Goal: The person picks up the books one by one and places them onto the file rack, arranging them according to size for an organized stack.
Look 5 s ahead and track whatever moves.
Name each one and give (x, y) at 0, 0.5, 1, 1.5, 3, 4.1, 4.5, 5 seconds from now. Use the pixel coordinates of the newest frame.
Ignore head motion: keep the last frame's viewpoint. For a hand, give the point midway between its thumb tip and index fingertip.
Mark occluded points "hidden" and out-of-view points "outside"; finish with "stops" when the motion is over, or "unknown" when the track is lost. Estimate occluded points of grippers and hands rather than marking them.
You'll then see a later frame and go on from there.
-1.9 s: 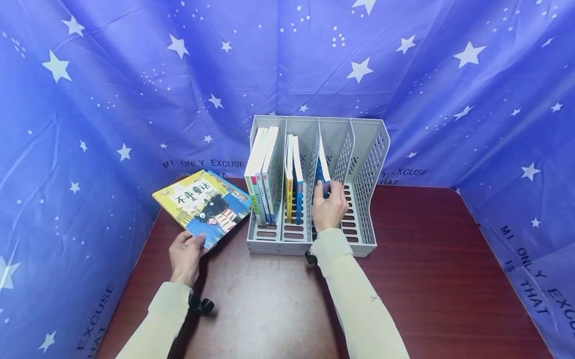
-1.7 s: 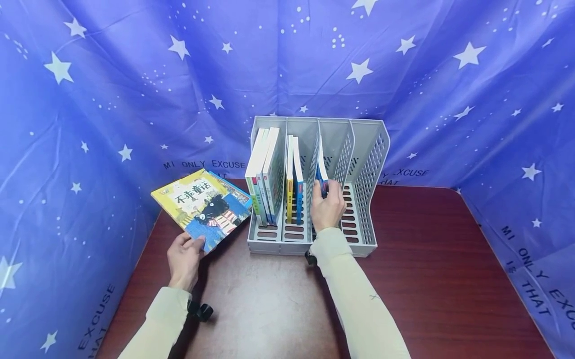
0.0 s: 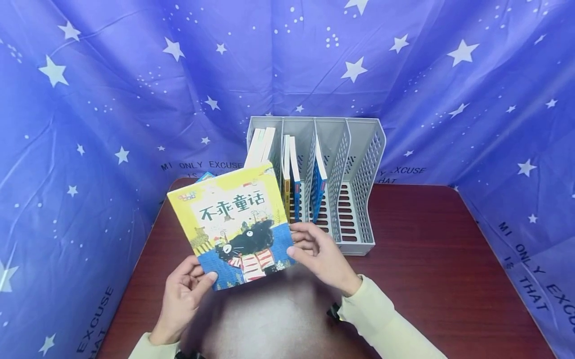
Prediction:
yellow picture book: (233, 226) (255, 241) (265, 240) (268, 233) (246, 238) (273, 275) (274, 279) (281, 267)
left hand: (220, 270) (235, 277) (241, 268) (245, 251) (231, 254) (246, 267) (246, 267) (251, 261)
right hand: (296, 239) (305, 267) (306, 268) (305, 267) (269, 288) (316, 249) (316, 258) (325, 259)

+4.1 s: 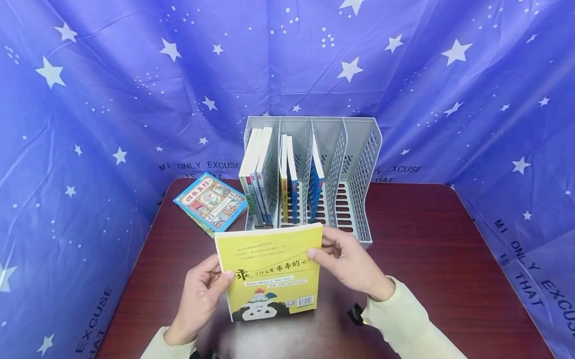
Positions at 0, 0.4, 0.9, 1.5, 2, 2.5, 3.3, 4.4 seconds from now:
yellow picture book: (270, 273) (271, 277) (279, 265) (333, 215) (373, 185) (360, 178) (330, 166) (322, 173)
left hand: (243, 266) (244, 266) (249, 260) (233, 249) (214, 227) (213, 228) (212, 225) (204, 233)
right hand: (313, 247) (313, 256) (322, 257) (383, 224) (424, 195) (400, 184) (347, 181) (330, 192)

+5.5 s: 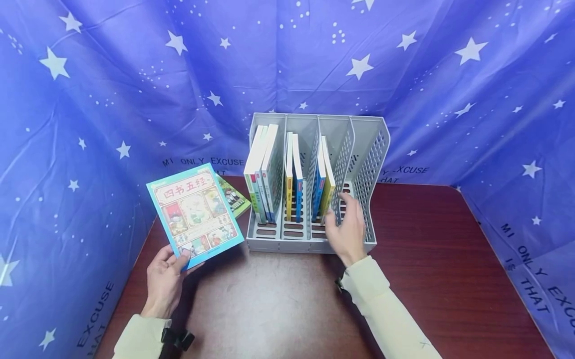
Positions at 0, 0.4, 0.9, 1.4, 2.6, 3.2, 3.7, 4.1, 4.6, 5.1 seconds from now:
light blue book with cream illustrated cover: (195, 215) (216, 216) (251, 226) (264, 235) (244, 252) (247, 250) (256, 254) (270, 264) (282, 276) (283, 279)
left hand: (194, 246) (210, 252) (239, 261) (251, 268) (254, 260) (239, 257) (240, 258) (251, 263) (261, 268) (262, 269)
right hand: (342, 201) (326, 218) (298, 247) (297, 260) (286, 283) (269, 291) (288, 274) (320, 241) (317, 262) (314, 274)

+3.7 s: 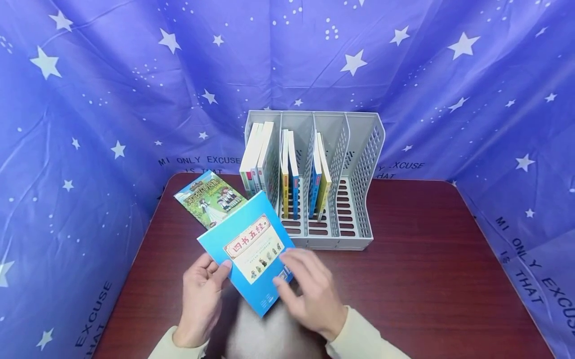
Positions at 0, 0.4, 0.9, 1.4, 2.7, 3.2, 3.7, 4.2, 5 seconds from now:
light blue book with cream illustrated cover: (252, 251) (266, 260) (278, 272) (279, 275) (356, 216) (388, 187) (365, 173) (356, 169) (348, 172)
left hand: (237, 256) (247, 260) (257, 265) (259, 266) (233, 240) (213, 229) (215, 218) (221, 218) (217, 221)
right hand: (284, 271) (316, 237) (313, 257) (310, 270) (386, 226) (415, 201) (386, 185) (370, 179) (351, 183)

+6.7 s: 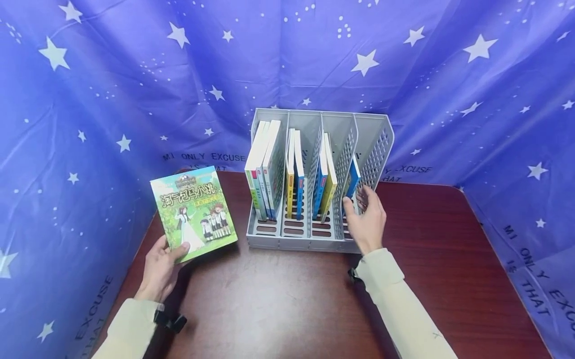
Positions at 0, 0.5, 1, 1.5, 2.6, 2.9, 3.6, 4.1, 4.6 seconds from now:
green illustrated book: (194, 212) (211, 222) (247, 231) (262, 239) (273, 240) (254, 246) (249, 248) (249, 243) (266, 262)
left hand: (192, 238) (206, 250) (236, 259) (249, 264) (255, 260) (256, 260) (238, 260) (234, 257) (249, 268)
right hand: (362, 192) (344, 211) (295, 251) (291, 262) (307, 268) (299, 273) (277, 282) (276, 284) (310, 245)

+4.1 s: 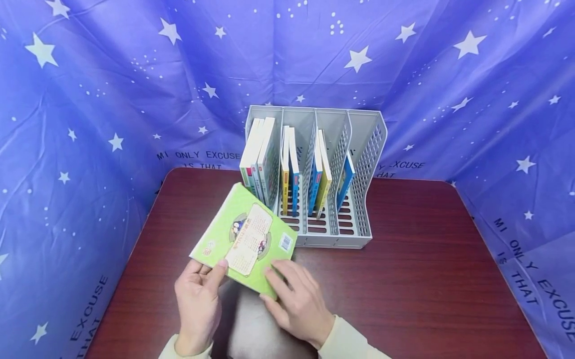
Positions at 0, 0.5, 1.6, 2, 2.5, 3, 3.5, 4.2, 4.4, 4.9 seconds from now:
green illustrated book: (244, 240) (262, 259) (277, 279) (286, 273) (307, 266) (352, 234) (381, 217) (375, 185) (368, 177) (359, 169)
left hand: (230, 254) (245, 265) (259, 267) (263, 257) (266, 250) (248, 230) (252, 225) stops
right hand: (273, 281) (306, 241) (312, 273) (322, 276) (344, 271) (391, 249) (421, 236) (402, 198) (388, 193) (371, 183)

